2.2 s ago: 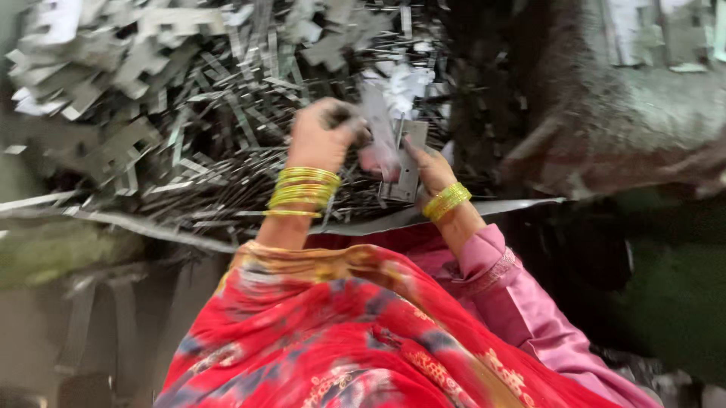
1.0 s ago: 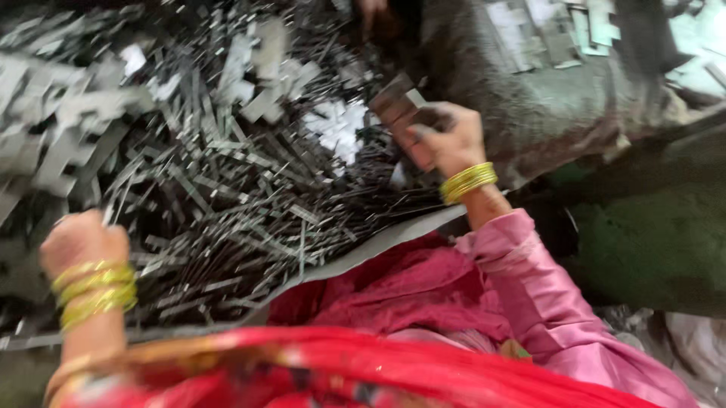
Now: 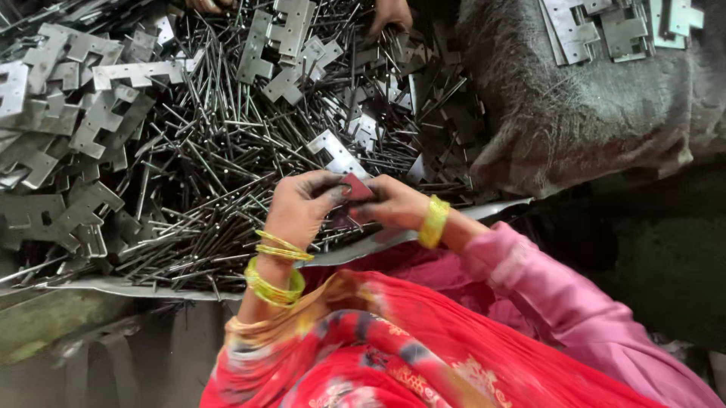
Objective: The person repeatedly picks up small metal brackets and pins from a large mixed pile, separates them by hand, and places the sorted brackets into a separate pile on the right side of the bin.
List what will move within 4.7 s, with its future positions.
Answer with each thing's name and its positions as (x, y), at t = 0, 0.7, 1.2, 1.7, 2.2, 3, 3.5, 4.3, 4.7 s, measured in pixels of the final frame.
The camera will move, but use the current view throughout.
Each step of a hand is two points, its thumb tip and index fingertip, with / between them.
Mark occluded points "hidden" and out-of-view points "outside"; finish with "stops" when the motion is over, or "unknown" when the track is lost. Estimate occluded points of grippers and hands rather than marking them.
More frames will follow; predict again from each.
notched metal hinge leaf: (353, 197) hidden hidden (477, 145) (460, 154) (294, 217) (439, 92) (648, 18) (648, 18)
notched metal hinge leaf: (337, 154) (337, 154) (338, 162) (282, 183) (243, 198) (243, 198) (260, 203) (323, 202) (410, 183)
notched metal hinge leaf: hidden hidden hidden hidden hidden (289, 216) (432, 87) hidden hidden
thin metal pin: hidden hidden hidden (475, 131) (450, 142) hidden hidden hidden hidden
left hand: (342, 192)/(348, 183) (311, 176)/(310, 171) (316, 168)/(337, 146) (267, 170)/(269, 157) (375, 157)/(372, 152) (295, 224)/(296, 208) (241, 197)/(240, 190) (308, 198)/(317, 188) (274, 206)/(279, 197)
right hand: (364, 214)/(351, 202) (378, 106)/(380, 96) (400, 104)/(411, 100) (487, 109)/(475, 111) (454, 127)/(442, 123) (313, 174)/(313, 159) (449, 111)/(456, 110) (364, 194)/(326, 176) (397, 97)/(400, 100)

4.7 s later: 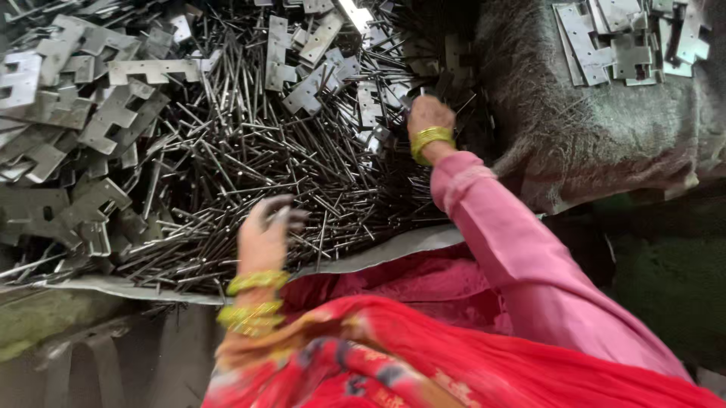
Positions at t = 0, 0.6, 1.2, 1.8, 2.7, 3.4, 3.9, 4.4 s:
notched metal hinge leaf: (431, 204) (622, 183) (646, 261) (661, 265) (616, 308) (399, 237) (367, 221) (339, 228)
thin metal pin: hidden (595, 197) (610, 250) (611, 265) hidden hidden (366, 210) (339, 217)
bunch of metal hinge leaves: hidden hidden (347, 128) hidden hidden (193, 207) stops
notched metal hinge leaf: hidden hidden hidden hidden (408, 132) (278, 142) hidden hidden
left hand: (286, 211)/(291, 202) (439, 106)/(431, 106) (311, 116)/(302, 102) (425, 123)/(419, 126) (421, 137)/(395, 123) (196, 197)/(190, 192) (263, 154)/(265, 154) (276, 189)/(266, 190)
right hand: (417, 105)/(420, 108) (630, 171)/(632, 169) (655, 240)/(640, 236) (645, 253)/(629, 250) (638, 281)/(618, 270) (408, 200)/(400, 193) (367, 192)/(361, 188) (351, 187)/(336, 191)

